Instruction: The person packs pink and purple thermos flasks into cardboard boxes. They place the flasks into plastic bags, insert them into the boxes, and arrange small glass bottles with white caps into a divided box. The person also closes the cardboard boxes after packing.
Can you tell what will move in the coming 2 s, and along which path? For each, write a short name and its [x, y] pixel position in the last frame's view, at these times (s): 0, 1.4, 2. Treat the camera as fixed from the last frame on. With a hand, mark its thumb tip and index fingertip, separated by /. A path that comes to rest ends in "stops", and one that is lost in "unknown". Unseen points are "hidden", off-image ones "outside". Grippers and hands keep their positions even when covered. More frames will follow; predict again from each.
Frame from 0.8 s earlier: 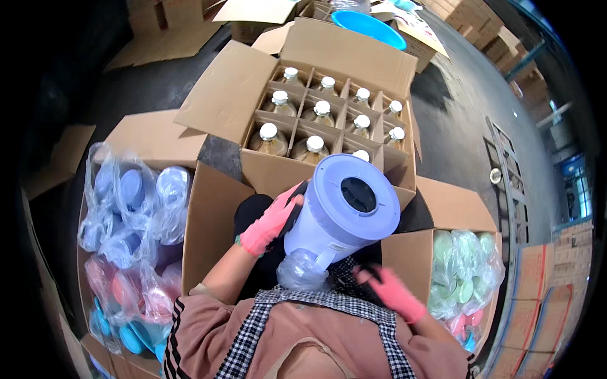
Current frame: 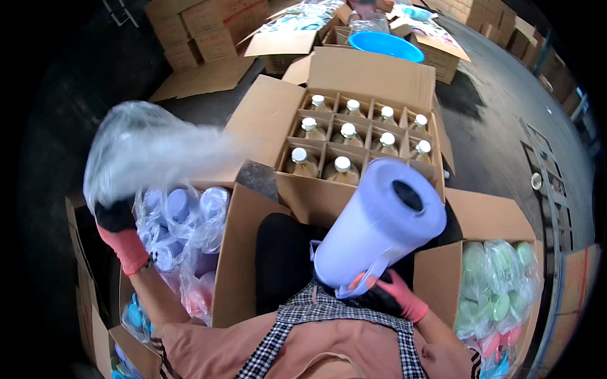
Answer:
purple thermos flask: [377, 227] [347, 233] [347, 233]
clear plastic bag: [152, 152] [315, 111] [301, 141]
left hand: [108, 201]/[113, 185] [257, 180]/[280, 148] [221, 142]/[221, 129]
right hand: [366, 279]/[356, 283] [354, 236]/[339, 204] [411, 145]/[398, 146]

